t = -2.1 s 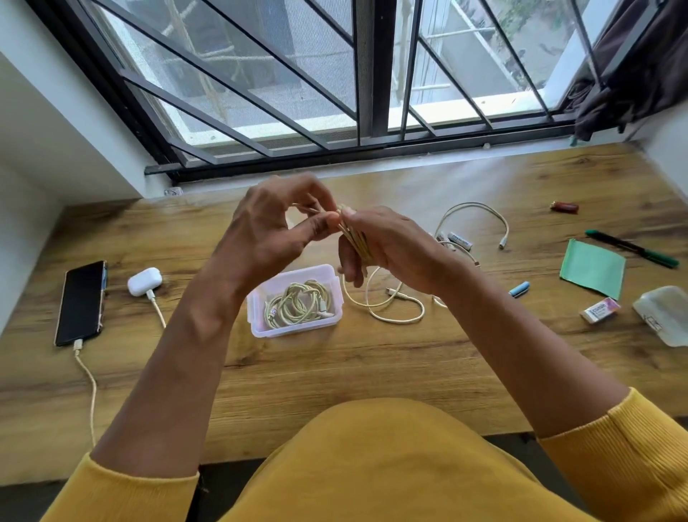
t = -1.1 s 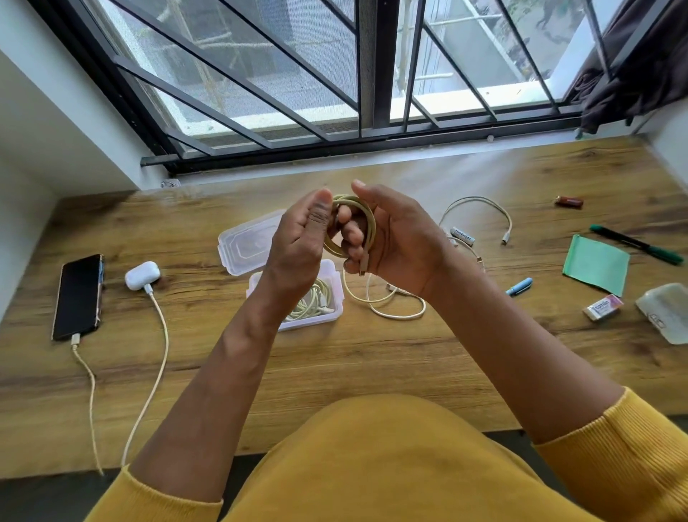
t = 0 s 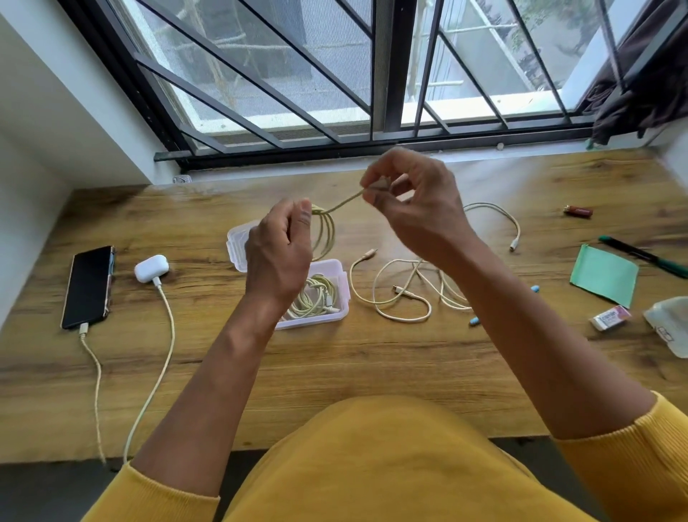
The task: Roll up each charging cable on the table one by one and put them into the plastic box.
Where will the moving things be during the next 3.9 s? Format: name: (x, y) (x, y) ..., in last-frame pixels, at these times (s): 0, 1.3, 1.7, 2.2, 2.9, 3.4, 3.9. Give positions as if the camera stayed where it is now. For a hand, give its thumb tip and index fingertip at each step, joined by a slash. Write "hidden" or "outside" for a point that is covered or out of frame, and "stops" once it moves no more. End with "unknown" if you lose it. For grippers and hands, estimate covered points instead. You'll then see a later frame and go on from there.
yellowish charging cable: (321, 228) (343, 223) (348, 234) (343, 240) (340, 241) (345, 242) (347, 241)
left hand: (299, 201)/(295, 237) (313, 185)/(321, 209) (323, 195)/(329, 221) (316, 198)/(319, 222) (312, 204)/(313, 223) (298, 200)/(310, 221) (325, 219)/(326, 205)
right hand: (365, 195)/(365, 187) (356, 218)/(345, 204) (342, 220)/(346, 232) (354, 208)/(344, 250) (341, 202)/(329, 225) (361, 211)/(347, 235) (363, 214)/(348, 237)

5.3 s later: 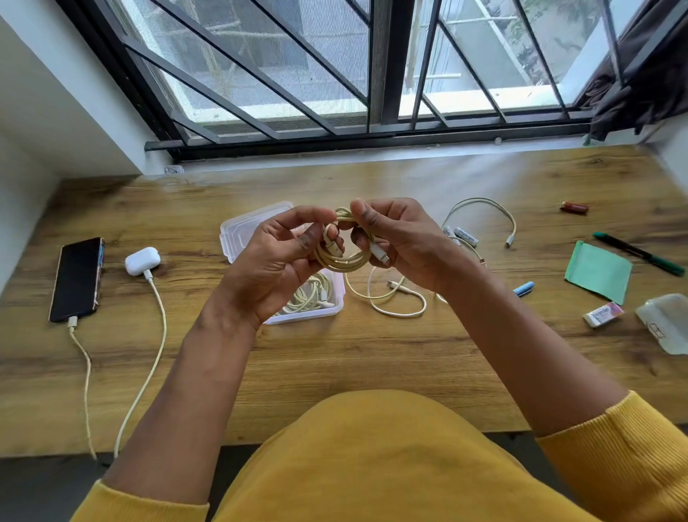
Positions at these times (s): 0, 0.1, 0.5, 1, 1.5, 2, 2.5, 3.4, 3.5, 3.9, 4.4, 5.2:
yellowish charging cable: (344, 243) (345, 243) (347, 244) (347, 244) (336, 232) (329, 233) (320, 249) (278, 268) (278, 270) (279, 289) (279, 292) (316, 290)
left hand: (322, 233)/(335, 221) (322, 236)/(337, 221) (330, 248)/(341, 222) (332, 243)/(336, 223) (321, 220)/(322, 210) (305, 213)/(293, 205) (303, 230)/(303, 221) (260, 253)/(263, 250) (261, 258)/(264, 259) (265, 276)/(262, 280) (275, 296)/(265, 293) (294, 270)/(308, 264)
right hand: (358, 208)/(342, 230) (358, 208)/(342, 229) (362, 209)/(344, 231) (362, 213)/(346, 236) (348, 228)/(344, 229) (344, 228)/(343, 227) (338, 237)/(329, 243) (295, 260)/(302, 254) (295, 260)/(298, 256) (292, 271)/(293, 268) (284, 272)/(284, 267) (366, 255)/(357, 251)

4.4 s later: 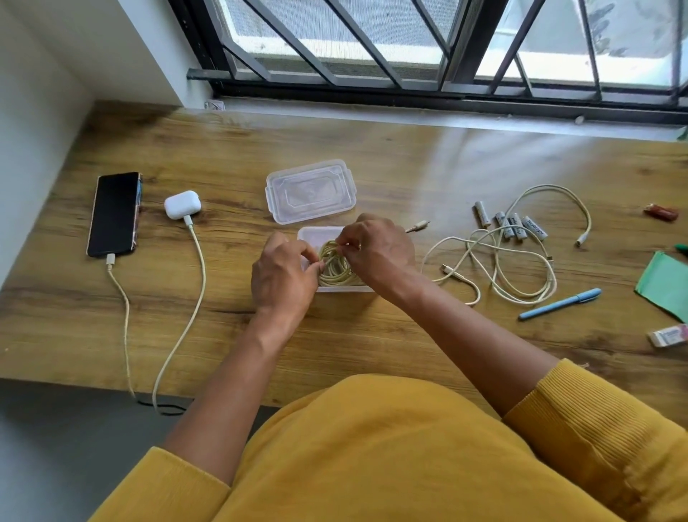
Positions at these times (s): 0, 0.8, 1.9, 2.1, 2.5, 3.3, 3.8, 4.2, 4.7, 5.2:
yellowish charging cable: (334, 264) (367, 269) stops
white charging cable: (492, 273) (492, 273) (609, 276) (665, 285) outside (666, 237) outside (687, 255) outside (585, 236)
left hand: (323, 264)/(314, 260) (356, 244)/(372, 239) (510, 250)/(521, 229) (540, 227)/(573, 201) (533, 187)/(535, 179) (432, 196)/(441, 176) (552, 205)/(555, 215) (463, 186)/(466, 191) (542, 221)/(521, 218) (424, 141)/(405, 158)
right hand: (337, 241)/(336, 235) (434, 237)/(425, 232) (551, 256)/(552, 263) (568, 230)/(553, 236) (576, 234)/(558, 237) (617, 230)/(576, 247) (575, 243)/(549, 259) (578, 249)/(546, 262) (530, 233)/(500, 250) (532, 241)/(515, 265)

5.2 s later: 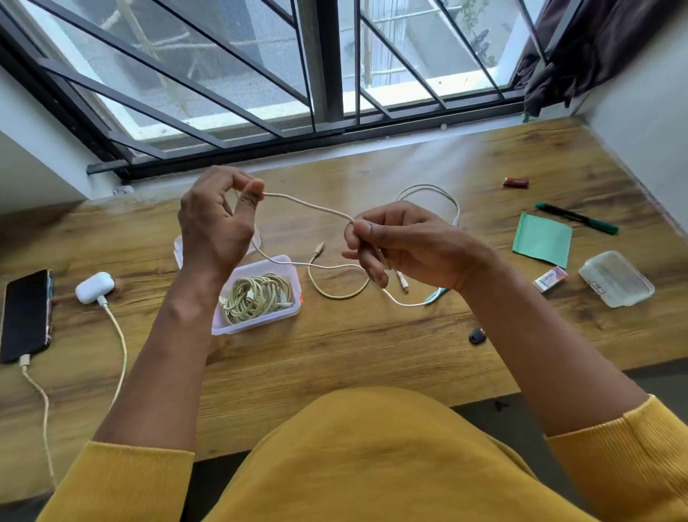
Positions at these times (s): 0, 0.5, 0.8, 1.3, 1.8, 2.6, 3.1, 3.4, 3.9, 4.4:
white charging cable: (306, 215) (339, 219) (347, 215) (321, 223) (320, 211) (336, 176) (355, 183) (362, 188) (332, 204) (338, 208)
left hand: (260, 176)/(257, 193) (326, 230)/(320, 235) (344, 238)/(342, 235) (318, 226)/(320, 221) (313, 209)/(315, 202) (314, 208)/(321, 218) (352, 251)/(360, 259) (361, 254)/(361, 258) (320, 196)/(321, 208) (324, 178)/(312, 187)
right hand: (357, 231)/(348, 254) (366, 168)/(346, 153) (352, 171)/(340, 160) (330, 216)/(319, 222) (328, 212)/(334, 245) (353, 171)/(327, 190) (356, 159)/(341, 142) (362, 171)/(348, 157) (335, 182)/(328, 218) (337, 188)/(341, 231)

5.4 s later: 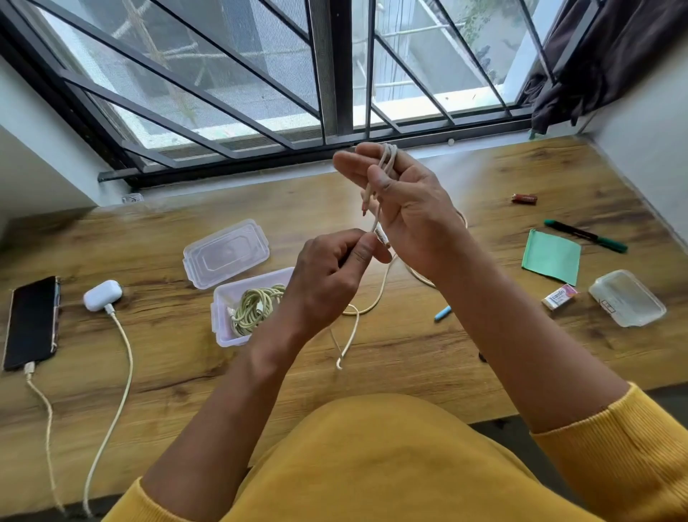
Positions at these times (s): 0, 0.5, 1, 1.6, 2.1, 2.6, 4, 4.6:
white charging cable: (380, 183) (369, 225) (382, 267) (408, 233) (420, 198) (411, 215) (421, 194) (419, 200)
left hand: (375, 231)/(388, 255) (353, 250)/(366, 261) (360, 258)/(367, 257) (373, 241)/(382, 227) (412, 249)/(417, 244) (409, 244)/(410, 252) (419, 241)/(423, 253) (431, 248)/(432, 266)
right hand: (372, 173)/(358, 154) (370, 232)/(354, 232) (384, 260)/(389, 294) (417, 224)/(393, 232) (417, 190)/(398, 172) (404, 220)/(386, 219) (418, 184)/(393, 174) (404, 209)/(397, 198)

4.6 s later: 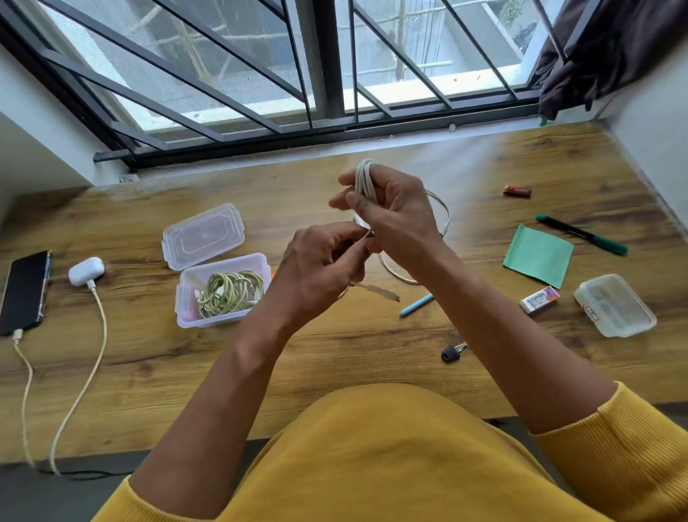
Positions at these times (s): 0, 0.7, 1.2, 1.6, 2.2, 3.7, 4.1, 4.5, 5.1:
white charging cable: (365, 188) (341, 241) (324, 245) (302, 243) (277, 259) (234, 257) (242, 249) (238, 244) (233, 244)
left hand: (374, 240)/(374, 259) (325, 233)/(329, 236) (307, 223)/(308, 211) (297, 240)/(298, 218) (262, 258)/(275, 246) (219, 247)/(225, 254) (225, 238)/(234, 239) (222, 232)/(230, 230) (218, 224)/(227, 228)
right hand: (353, 197)/(348, 186) (337, 224)/(342, 265) (331, 231)/(326, 263) (316, 226)/(298, 256) (281, 242)/(264, 272) (245, 212)/(240, 208) (255, 220)/(251, 214) (250, 231)/(248, 228) (227, 224)/(256, 229)

